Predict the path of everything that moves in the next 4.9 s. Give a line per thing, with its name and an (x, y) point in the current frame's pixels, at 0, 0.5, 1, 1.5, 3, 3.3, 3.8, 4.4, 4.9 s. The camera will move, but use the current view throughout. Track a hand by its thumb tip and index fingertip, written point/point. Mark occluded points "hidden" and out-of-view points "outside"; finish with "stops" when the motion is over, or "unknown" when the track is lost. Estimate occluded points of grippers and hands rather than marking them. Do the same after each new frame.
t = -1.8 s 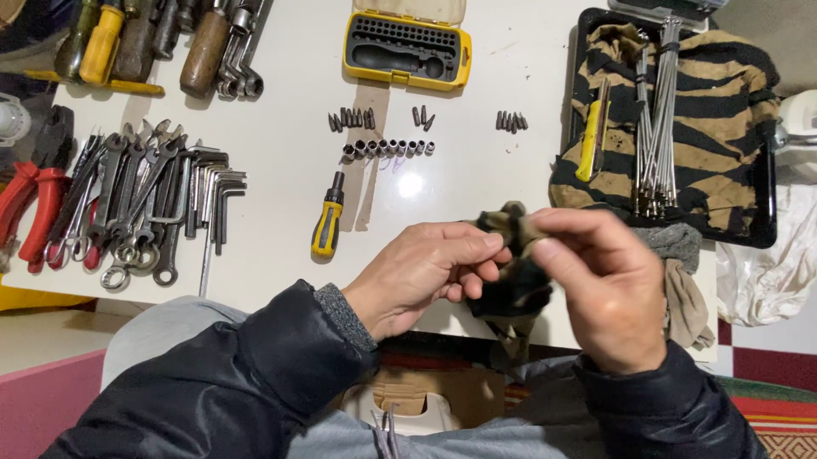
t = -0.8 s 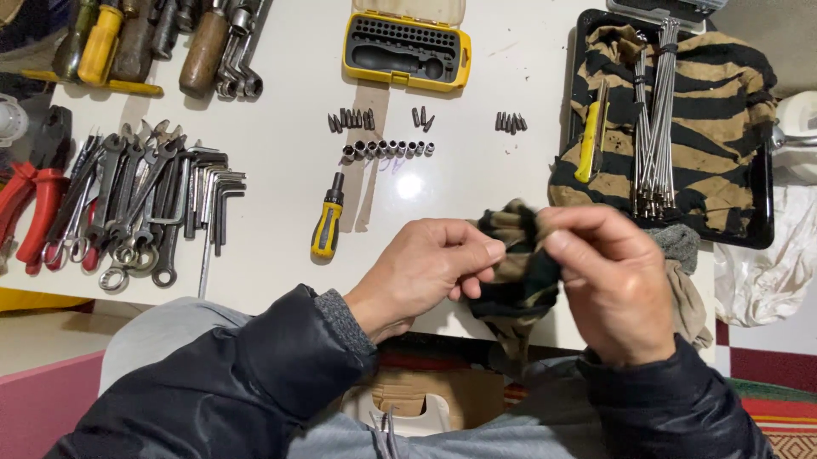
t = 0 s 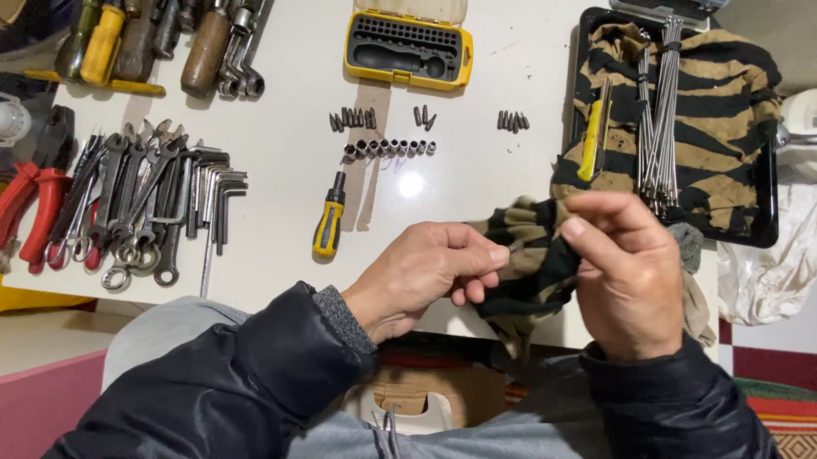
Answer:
black and tan striped rag: (526, 265) (510, 271) (514, 282) (518, 282) (517, 281) (509, 280) (516, 277) (511, 284) (532, 292)
left hand: (506, 256)/(503, 266) (503, 246)/(502, 269) (506, 248)/(499, 271) (508, 248)/(507, 271) (487, 232)/(490, 249) (471, 214)/(476, 230) (489, 234)/(492, 252) (500, 252)/(489, 276) (514, 249)/(513, 260)
right hand: (569, 225)/(574, 204) (526, 252)/(525, 228) (523, 247)/(519, 234) (528, 247)/(528, 229) (550, 261)/(545, 209) (519, 277)/(529, 273) (528, 271)/(524, 261) (510, 276)/(504, 250) (543, 258)/(544, 239)

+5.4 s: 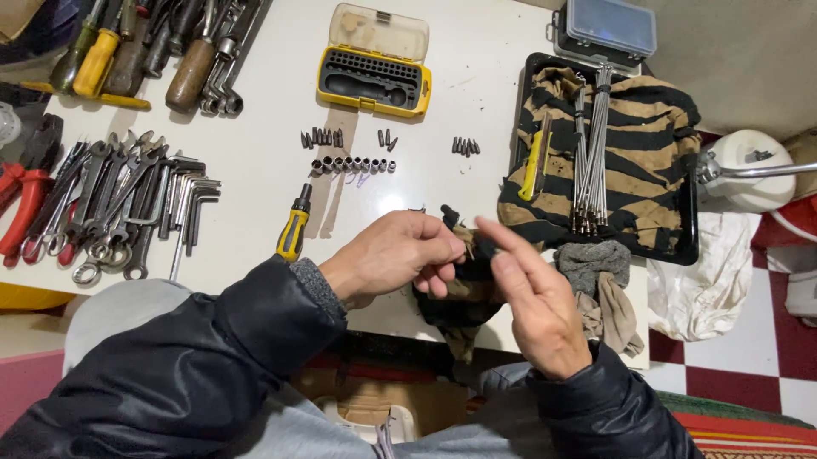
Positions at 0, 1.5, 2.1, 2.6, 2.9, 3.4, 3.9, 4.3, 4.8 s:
black and tan striped rag: (465, 288) (454, 291) (442, 309) (423, 288) (418, 282) (424, 304) (406, 289) (413, 294) (451, 308)
left hand: (459, 248)/(461, 263) (424, 266)/(426, 276) (418, 283)/(416, 290) (414, 282)/(402, 283) (418, 272)/(400, 285) (408, 276)/(389, 292) (393, 255)/(385, 286) (395, 266)/(377, 296) (441, 259)/(429, 285)
right hand: (504, 259)/(483, 223) (477, 273)/(480, 236) (443, 284)/(449, 276) (446, 287)/(432, 275) (441, 293)/(431, 275) (427, 282)/(433, 270) (413, 287)/(402, 269) (414, 288)/(412, 260) (469, 279)/(476, 263)

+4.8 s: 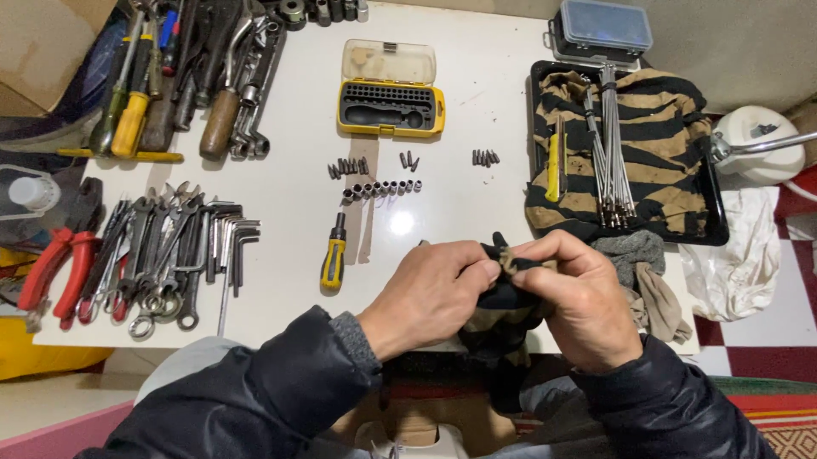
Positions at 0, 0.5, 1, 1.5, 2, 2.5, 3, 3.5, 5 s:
black and tan striped rag: (503, 310) (487, 302) (481, 292) (487, 290) (507, 287) (504, 278) (501, 282) (501, 282) (496, 264)
small metal screwdriver bit: hidden hidden (475, 265) (484, 260) (494, 254) (488, 249) (491, 249) (494, 249) hidden
left hand: (492, 263)/(481, 289) (482, 264)/(477, 294) (465, 257)/(467, 274) (476, 263)/(477, 277) (480, 254)/(480, 268) (476, 252)/(471, 258) (479, 253)/(473, 257) (485, 252)/(479, 255) (476, 245)/(470, 265)
right hand: (517, 279)/(522, 263) (499, 286)/(495, 272) (488, 272)/(486, 251) (497, 279)/(498, 261) (536, 253)/(537, 235) (532, 241)/(530, 223) (517, 244)/(515, 226) (509, 244)/(508, 223) (516, 241)/(512, 215)

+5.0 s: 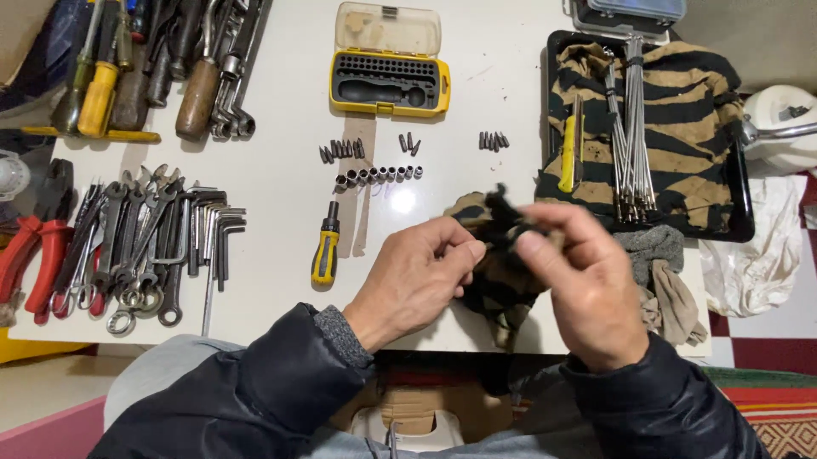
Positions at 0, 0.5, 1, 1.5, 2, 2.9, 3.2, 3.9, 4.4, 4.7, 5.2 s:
black and tan striped rag: (502, 268) (510, 268) (513, 269) (508, 273) (496, 293) (493, 278) (492, 278) (492, 270) (485, 274) (505, 266) (499, 274)
left hand: (479, 246)/(472, 267) (479, 249)/(477, 275) (480, 251)/(476, 277) (481, 246)/(474, 264) (464, 269)/(472, 277) (474, 241)/(468, 255) (484, 247)/(477, 242) (471, 239)/(465, 235) (473, 269)/(480, 262) (472, 245)/(474, 257) (482, 249)/(483, 261)
right hand: (525, 244)/(521, 212) (534, 240)/(539, 208) (539, 236)/(545, 207) (534, 239)/(540, 213) (499, 268)/(501, 251) (520, 246)/(519, 226) (519, 246)/(512, 226) (526, 236)/(524, 218) (500, 269)/(494, 254) (533, 234)/(542, 217) (505, 250)/(509, 234)

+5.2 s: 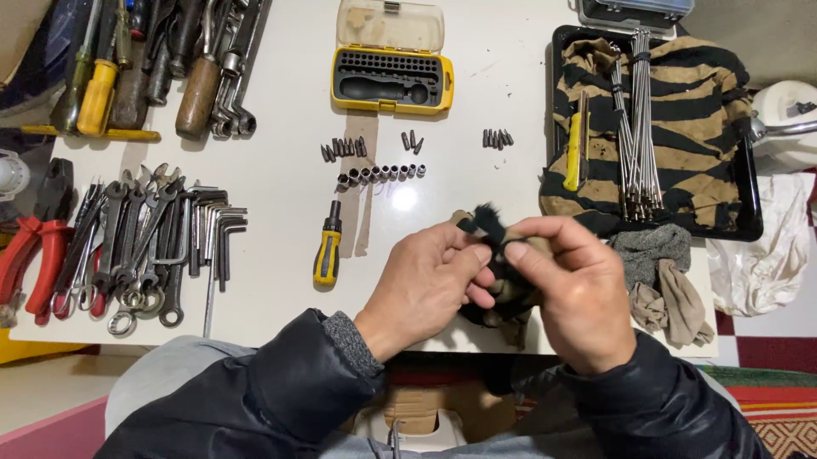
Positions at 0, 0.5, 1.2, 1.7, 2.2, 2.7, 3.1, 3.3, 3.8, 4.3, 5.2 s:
black and tan striped rag: (504, 274) (503, 277) (505, 260) (499, 265) (497, 269) (499, 271) (501, 271) (513, 252) (518, 258) stops
left hand: (486, 249)/(488, 261) (487, 249)/(485, 264) (485, 248)/(478, 273) (486, 244)/(487, 253) (487, 261)/(494, 258) (490, 261)/(493, 261) (490, 262)/(494, 265) (487, 260)/(495, 257) (493, 256)/(498, 256) (489, 251)/(495, 254) (497, 253)/(506, 255)
right hand: (510, 250)/(514, 234) (510, 248)/(510, 234) (531, 245)/(535, 225) (519, 251)/(519, 232) (509, 260)/(506, 241) (509, 255)/(509, 240) (514, 250)/(510, 238) (540, 225)/(546, 210) (536, 233)/(541, 217) (531, 235)/(536, 221) (523, 242)/(529, 226)

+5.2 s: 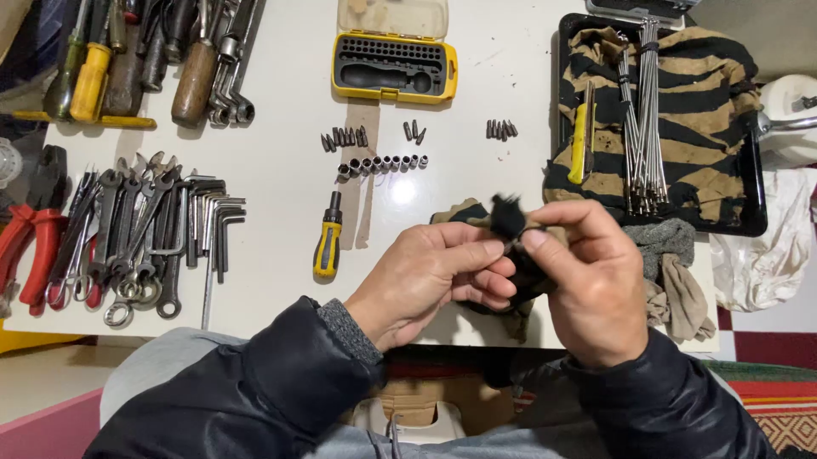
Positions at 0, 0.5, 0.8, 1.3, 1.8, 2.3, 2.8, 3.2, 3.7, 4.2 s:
left hand: (502, 248)/(511, 250) (494, 242)/(505, 244) (498, 253)/(508, 250) (497, 248)/(510, 250) (501, 250)/(510, 253) (502, 251)/(503, 279) (497, 251)/(501, 277) (502, 256)/(508, 273) (501, 253)/(503, 261) (502, 260)/(507, 263)
right hand: (528, 236)/(534, 220) (533, 233)/(542, 213) (517, 243)/(519, 227) (528, 238)/(532, 220) (525, 238)/(530, 218) (537, 230)/(544, 214) (543, 229)/(551, 209) (521, 247)/(527, 225) (536, 236)/(541, 216) (532, 243)/(538, 221)

